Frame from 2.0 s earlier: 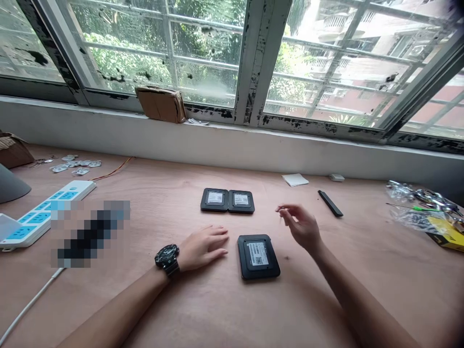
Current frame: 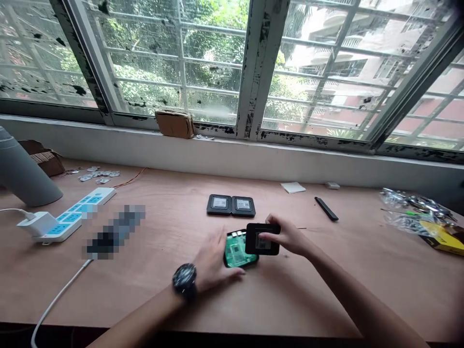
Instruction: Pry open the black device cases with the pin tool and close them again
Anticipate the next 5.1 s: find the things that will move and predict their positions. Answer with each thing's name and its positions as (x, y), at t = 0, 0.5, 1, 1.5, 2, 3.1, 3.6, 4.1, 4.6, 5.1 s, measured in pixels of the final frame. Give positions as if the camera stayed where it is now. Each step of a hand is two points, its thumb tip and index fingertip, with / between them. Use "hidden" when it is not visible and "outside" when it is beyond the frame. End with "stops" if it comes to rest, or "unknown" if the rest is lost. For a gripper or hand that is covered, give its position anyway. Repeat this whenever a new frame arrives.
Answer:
black square device case: (238, 249) (224, 249) (237, 248) (235, 249) (236, 249) (250, 255) (250, 255) (251, 256) (251, 257) (254, 254)
black case lid with label: (262, 239) (271, 246) (270, 249) (269, 250) (270, 250) (250, 251) (251, 251) (252, 251) (251, 253) (254, 249)
left hand: (244, 277)/(232, 228) (225, 274)/(222, 228) (232, 278)/(233, 225) unknown
right hand: (263, 235)/(271, 231) (284, 237)/(279, 242) (291, 251)/(281, 241) (293, 275)/(287, 237) (285, 269)/(278, 227) (238, 271)/(236, 234) (242, 275)/(236, 235) (246, 277)/(236, 237) (244, 277)/(235, 235) (258, 279)/(253, 230)

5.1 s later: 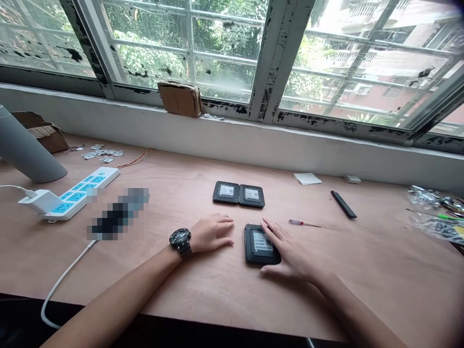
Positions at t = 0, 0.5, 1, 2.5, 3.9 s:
black square device case: (261, 246) (264, 246) (262, 246) (262, 259) (262, 259)
black case lid with label: (262, 242) (264, 241) (262, 241) (262, 254) (262, 254)
small red-handled pin tool: (302, 223) (302, 223) (302, 223) (282, 229) (257, 229)
left hand: (235, 244)/(238, 229) (244, 263)/(266, 262) (244, 262)/(262, 259) (241, 249)/(244, 227) (229, 227)/(232, 222)

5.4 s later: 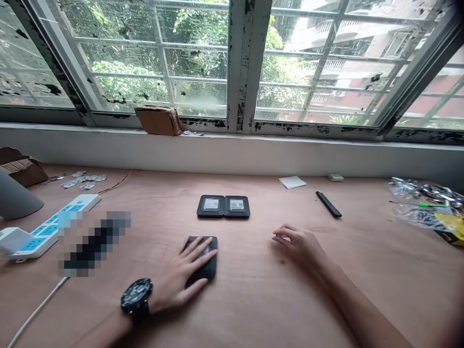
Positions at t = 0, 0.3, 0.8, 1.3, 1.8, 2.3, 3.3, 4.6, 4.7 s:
black square device case: (200, 258) (177, 235) (184, 206) (188, 203) (209, 202) (215, 204) stops
black square device case: (237, 207) (237, 207) (237, 207) (238, 207) (247, 245) (245, 248) (247, 251) stops
black square device case: (211, 206) (211, 206) (211, 206) (211, 206) (232, 205) (239, 205) stops
black case lid with label: (201, 254) (177, 232) (184, 204) (188, 200) (209, 201) (215, 201) stops
black case lid with label: (237, 205) (237, 205) (237, 205) (238, 204) (247, 241) (245, 244) stops
small red-handled pin tool: (278, 235) (281, 235) (287, 236) (293, 236) (293, 236) (293, 236) (290, 229) (255, 225) (254, 227)
left hand: (205, 279)/(218, 252) (184, 245)/(190, 226) (191, 204)/(193, 198) (204, 209)/(202, 197) (226, 208)/(223, 196) (234, 208)/(228, 196) (233, 246)/(227, 216) (227, 248)/(229, 226) (223, 244)/(226, 226)
right hand: (277, 237)/(276, 238) (276, 237)/(275, 239) (279, 234)/(277, 234) (233, 226)/(232, 208) (244, 281)/(241, 248) (241, 285)/(238, 251) (287, 229)/(286, 230) (259, 218)/(256, 217) (256, 220)/(254, 221)

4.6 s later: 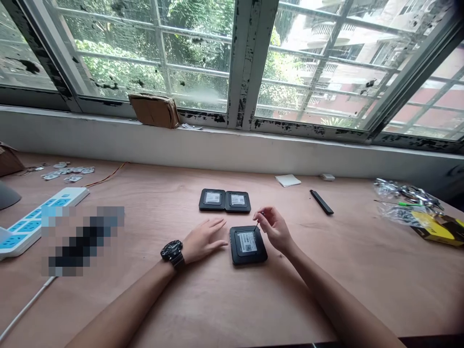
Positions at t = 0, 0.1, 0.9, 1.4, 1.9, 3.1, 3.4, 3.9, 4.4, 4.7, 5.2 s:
black square device case: (248, 246) (248, 246) (248, 246) (248, 246) (248, 246) (242, 247) (213, 244) (221, 246) (224, 246) (224, 246) (242, 250)
black case lid with label: (248, 242) (248, 242) (248, 242) (248, 242) (247, 242) (247, 243) (264, 223) (259, 246) (259, 246) (259, 246) (280, 242)
small red-handled pin tool: (258, 221) (258, 223) (237, 220) (278, 221) (286, 221) stops
left hand: (227, 244)/(228, 222) (224, 239)/(225, 222) (225, 247)/(226, 228) (223, 244)/(226, 227) (246, 271)/(243, 223) (239, 270)/(234, 214) (212, 275)/(199, 223) (220, 274)/(219, 220) (212, 274)/(213, 226) (212, 273)/(213, 226) (231, 276)/(231, 223)
right hand: (261, 214)/(258, 214) (258, 216)/(256, 217) (242, 213)/(233, 205) (275, 220)/(272, 220) (251, 235)/(253, 230) (243, 235)/(250, 228) (260, 220)/(263, 219) (278, 246)/(272, 250) (279, 258)/(275, 226) (277, 270)/(273, 227) (287, 253)/(286, 217)

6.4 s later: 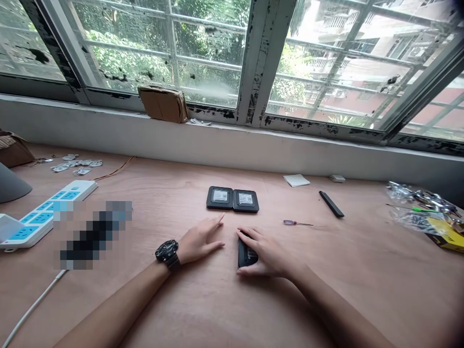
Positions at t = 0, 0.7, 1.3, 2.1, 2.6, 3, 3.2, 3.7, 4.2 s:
black square device case: (250, 253) (253, 255) (259, 255) (259, 255) (256, 259) stops
small red-handled pin tool: (294, 223) (294, 223) (294, 223) (294, 223) (291, 223) (274, 231) (273, 232) (262, 228) (250, 230)
left hand: (224, 244)/(226, 214) (223, 244)/(225, 214) (245, 278)/(254, 268) (242, 275)/(253, 268) (240, 281)/(244, 241) (238, 277)/(244, 239) (237, 274)/(243, 236) (218, 242)/(219, 223) (217, 240)/(220, 226)
right hand: (241, 279)/(236, 232) (246, 281)/(237, 231) (262, 279)/(262, 234) (263, 278)/(261, 236) (290, 222)/(286, 221) (281, 226)/(274, 220) (281, 229)/(271, 221) (272, 217)/(269, 217) (255, 224)/(244, 225)

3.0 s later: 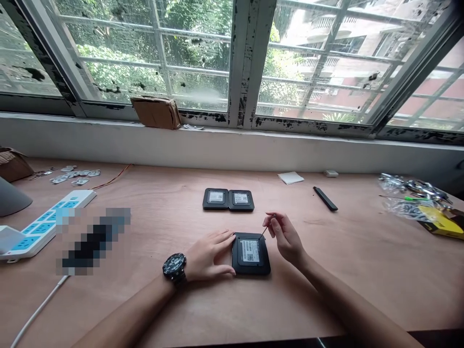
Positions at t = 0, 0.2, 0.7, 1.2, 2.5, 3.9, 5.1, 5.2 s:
black square device case: (251, 255) (251, 255) (249, 256) (249, 256) (216, 245) (215, 198) stops
black square device case: (241, 200) (241, 200) (241, 200) (241, 200) (241, 200) (241, 200) (252, 247) (251, 247)
black case lid with label: (251, 250) (250, 250) (249, 251) (249, 251) (216, 242) (215, 196) stops
small red-handled pin tool: (266, 226) (265, 227) (253, 224) (243, 227) hidden (283, 228) (264, 220) (262, 222)
left hand: (234, 274)/(238, 236) (233, 271)/(237, 233) (214, 241)/(214, 223) (213, 239)/(216, 226) (230, 263)/(235, 239) (243, 223)/(243, 216) (235, 267)/(239, 235) (235, 267)/(239, 235)
right hand: (272, 221)/(266, 216) (272, 224)/(263, 218) (262, 212)/(260, 214) (247, 221)/(238, 223) (272, 227)/(272, 225) (280, 232)/(275, 223) (267, 215)/(261, 214) (266, 217)/(260, 215)

